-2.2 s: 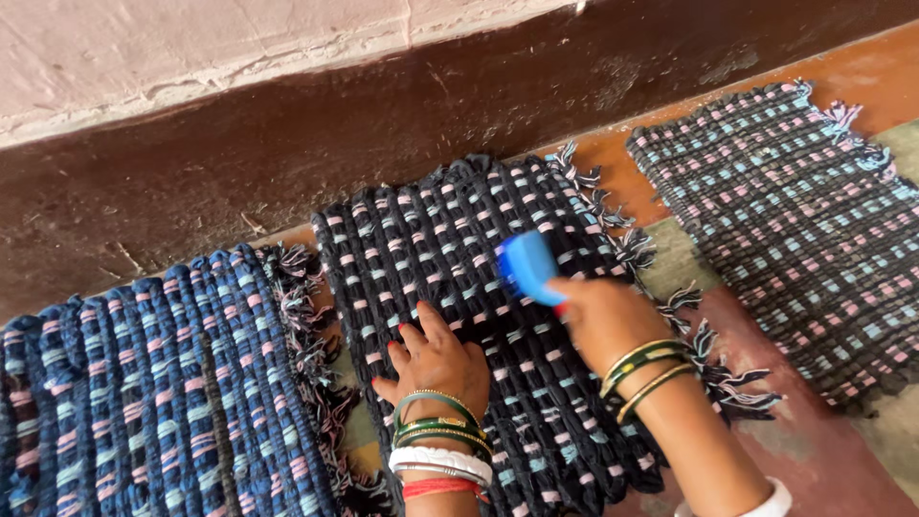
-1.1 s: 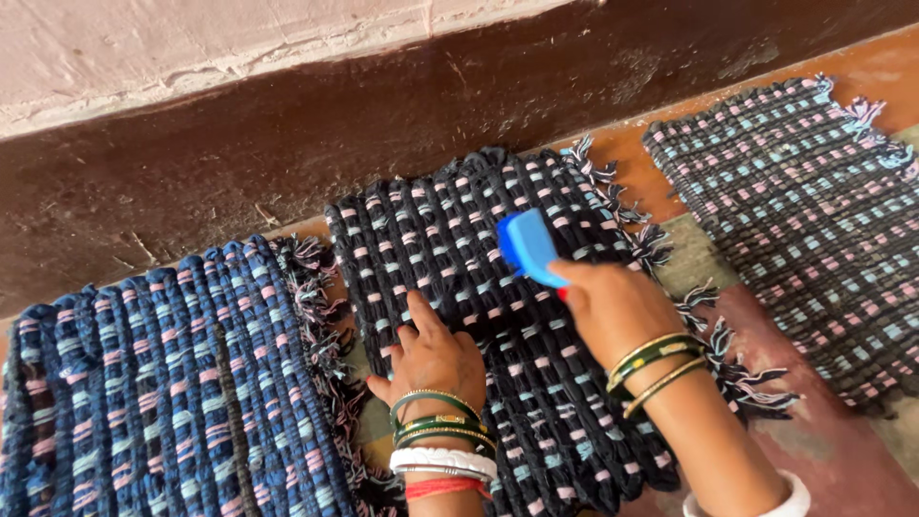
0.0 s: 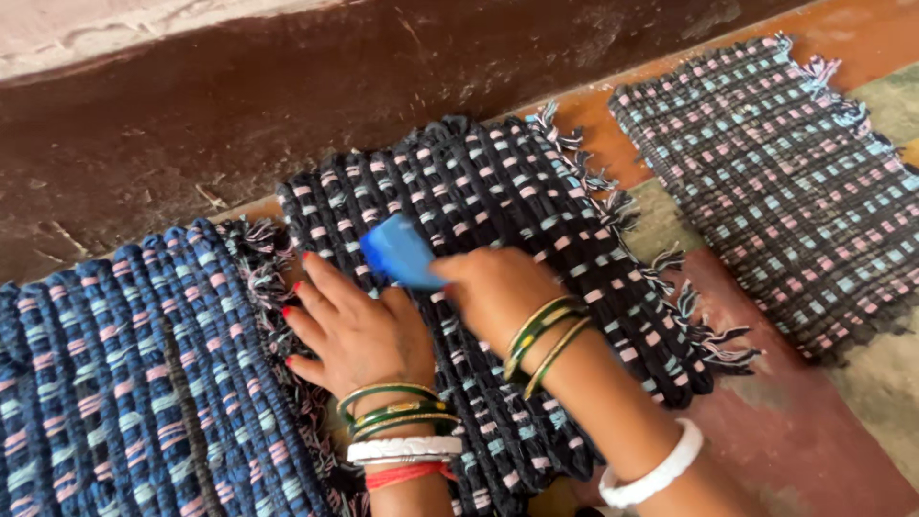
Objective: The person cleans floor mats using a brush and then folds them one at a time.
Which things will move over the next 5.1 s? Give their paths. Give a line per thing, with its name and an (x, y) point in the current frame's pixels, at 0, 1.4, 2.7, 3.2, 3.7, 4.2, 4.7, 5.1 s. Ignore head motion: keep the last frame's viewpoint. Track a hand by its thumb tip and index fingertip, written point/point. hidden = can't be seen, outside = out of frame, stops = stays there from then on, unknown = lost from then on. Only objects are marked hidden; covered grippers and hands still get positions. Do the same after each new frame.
blue scrub brush: (401, 253) (513, 227) (604, 188) (585, 196) (555, 221) (527, 224) (509, 223) (532, 214)
left hand: (390, 289)/(302, 258) (487, 293)/(436, 253) (519, 303)/(476, 248) (519, 296)/(474, 249) (517, 303)/(472, 257) stops
right hand: (455, 288)/(435, 277) (559, 268)/(544, 250) (641, 229)/(626, 209) (621, 242)/(607, 225) (599, 263)/(586, 239) (574, 263)/(559, 241) (546, 251)/(527, 227) (576, 252)/(562, 230)

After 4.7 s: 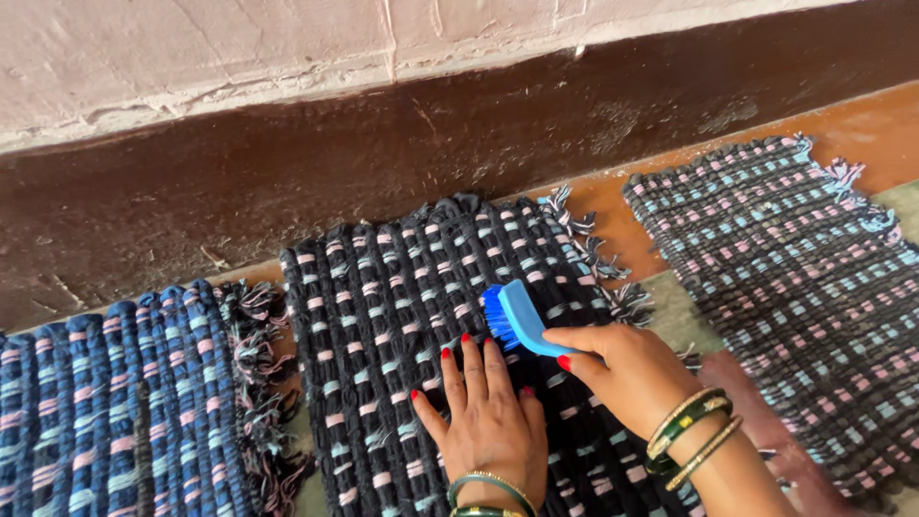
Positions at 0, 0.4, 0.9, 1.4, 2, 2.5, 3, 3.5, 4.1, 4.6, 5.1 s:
blue scrub brush: (517, 317) (542, 305) (487, 312) (455, 336) (493, 293) (495, 283) (441, 310) (430, 317) (450, 297) (452, 283) (466, 268)
black woven mat: (481, 378) (481, 378) (481, 378) (481, 378) (481, 378) (481, 378) (481, 378) (481, 378) (486, 387) (516, 387) (516, 377)
left hand: (527, 399)/(483, 343) (526, 399)/(482, 342) (504, 387)/(456, 336) (468, 392)/(398, 343) (466, 394)/(406, 342) (456, 391)/(396, 342) (425, 393)/(344, 360) (389, 368)/(313, 364) (385, 368)/(304, 375) (414, 374)/(337, 364) (432, 372)/(356, 354)
right hand: (555, 352)/(536, 324) (587, 351)/(572, 325) (537, 352)/(521, 328) (508, 371)/(490, 352) (528, 331)/(514, 311) (535, 325)/(521, 305) (481, 350)/(464, 338) (473, 349)/(454, 341) (492, 336)/(479, 319) (489, 326)/(474, 312) (502, 308)/(489, 289)

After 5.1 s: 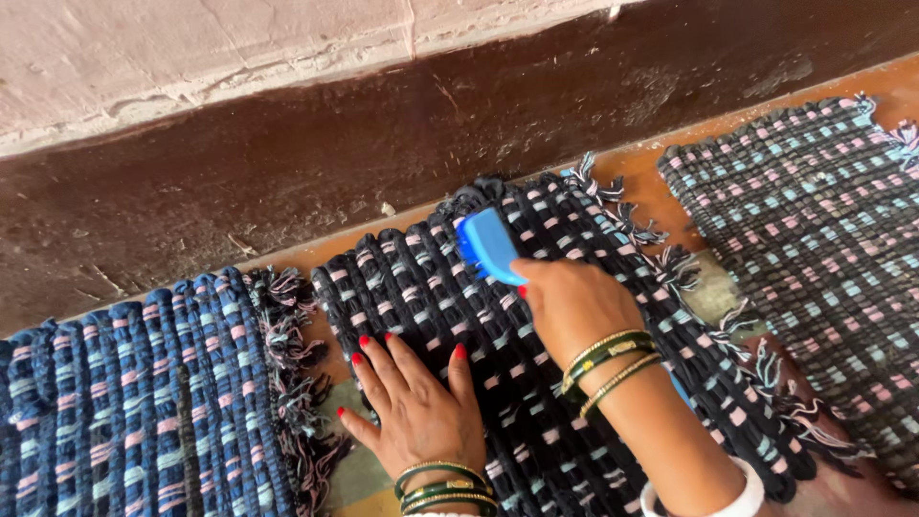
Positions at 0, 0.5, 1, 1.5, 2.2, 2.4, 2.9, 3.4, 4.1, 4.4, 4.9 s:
blue scrub brush: (490, 246) (476, 254) (499, 266) (564, 248) (575, 262) (574, 267) (501, 307) (470, 290) (525, 248) (432, 285) (460, 259)
black woven mat: (543, 355) (542, 358) (542, 361) (545, 360) (544, 382) (545, 388) (558, 403) stops
left hand: (458, 351)/(383, 334) (472, 347)/(397, 324) (507, 345)/(428, 313) (548, 405)/(462, 324) (538, 397)/(477, 327) (540, 401)/(477, 331) (477, 343)/(446, 286) (441, 334)/(411, 276) (422, 321)/(371, 273) (419, 324)/(371, 275) (402, 331)/(366, 281)
right hand: (527, 285)/(514, 267) (522, 293)/(506, 276) (553, 308)/(535, 289) (608, 287)/(594, 266) (614, 309)/(592, 290) (623, 314)/(603, 295) (556, 348)/(539, 331) (531, 343)/(503, 320) (554, 302)/(534, 289) (472, 323)/(447, 304) (494, 301)/(471, 286)

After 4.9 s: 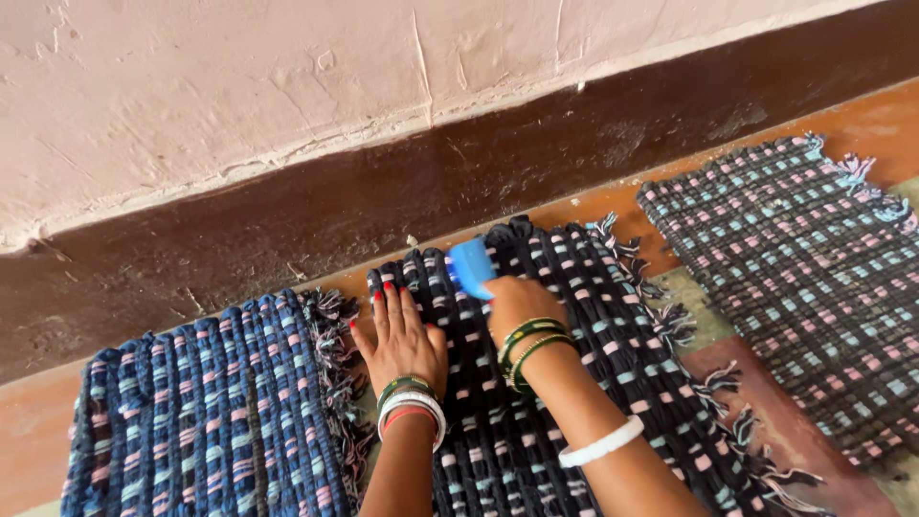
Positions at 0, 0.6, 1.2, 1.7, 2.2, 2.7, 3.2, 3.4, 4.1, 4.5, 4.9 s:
blue scrub brush: (472, 269) (509, 258) (513, 278) (544, 279) (573, 277) (601, 260) (632, 253) (612, 248) (618, 286) (608, 306) (594, 317)
black woven mat: (546, 376) (546, 376) (556, 373) (573, 369) (566, 369) (561, 363) stops
left hand: (428, 327)/(399, 289) (471, 314)/(429, 285) (496, 320)/(476, 277) (516, 307)/(475, 278) (518, 321)/(501, 274) (546, 310)/(514, 274) (556, 308)/(518, 271) (558, 308)/(519, 271) (560, 309)/(520, 270) (563, 318)/(523, 276) (586, 350)/(532, 309)
right hand: (500, 301)/(482, 290) (540, 295)/(523, 283) (556, 308)/(536, 297) (586, 311)/(566, 297) (602, 312)/(585, 299) (626, 295)/(612, 283) (651, 295)/(630, 277) (648, 289)/(630, 276) (660, 322)/(637, 306) (652, 336)/(629, 320) (643, 345)/(622, 328)

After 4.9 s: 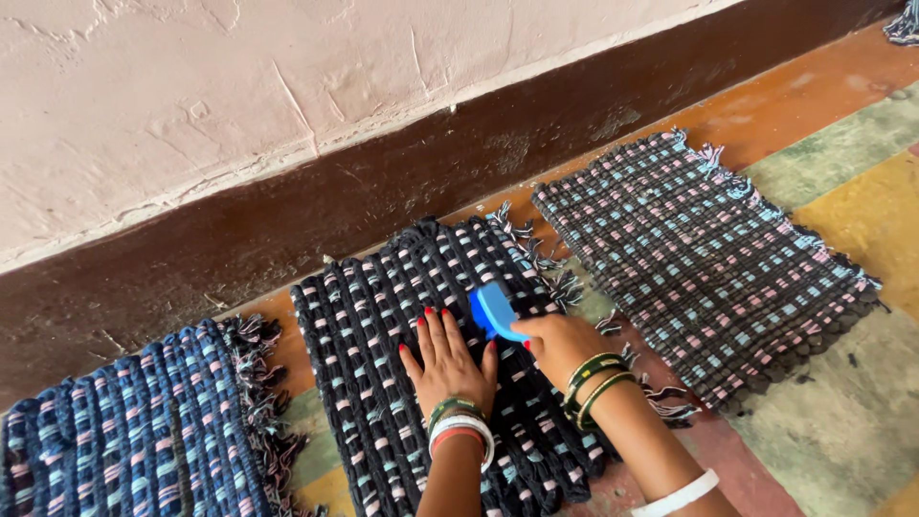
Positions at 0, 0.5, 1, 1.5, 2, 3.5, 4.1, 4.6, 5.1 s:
blue scrub brush: (494, 312) (500, 330) (517, 332) (528, 325) (540, 315) (576, 316) (573, 337) (564, 336) (565, 349)
left hand: (489, 343)/(441, 311) (487, 351)/(440, 314) (484, 351)/(437, 314) (484, 353)/(437, 315) (484, 354)/(438, 316) (517, 389)/(463, 350) (522, 388)/(467, 347) (513, 404)/(469, 363) (502, 404)/(466, 354)
right hand: (537, 332)/(520, 319) (547, 349)/(529, 337) (564, 357)/(544, 343) (568, 357)/(550, 341) (577, 348)/(560, 333) (610, 355)/(594, 338) (611, 378)/(595, 358) (600, 380)/(583, 360) (610, 404)/(586, 379)

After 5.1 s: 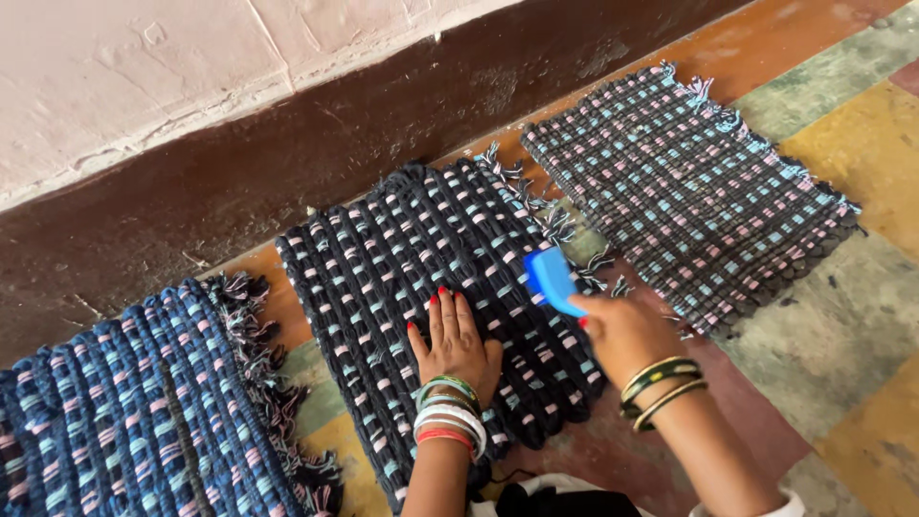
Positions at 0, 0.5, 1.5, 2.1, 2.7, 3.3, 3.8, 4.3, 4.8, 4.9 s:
blue scrub brush: (553, 280) (510, 284) (475, 299) (510, 250) (498, 249) (437, 257) (414, 281) (391, 295) (367, 292) (366, 300)
left hand: (491, 338)/(452, 293) (504, 378)/(444, 289) (479, 373)/(431, 285) (468, 365)/(416, 280) (445, 345)/(383, 282) (414, 334)/(346, 280) (409, 343)/(342, 283) (361, 314)/(331, 281) (356, 313)/(313, 279) (352, 314)/(301, 283)
right hand: (597, 330)/(573, 308) (549, 323)/(530, 304) (521, 319)/(504, 304) (537, 288)/(521, 271) (532, 290)/(522, 271) (475, 298)/(460, 274) (453, 314)/(440, 292) (436, 323)/(419, 304) (409, 318)/(394, 301) (410, 319)/(396, 305)

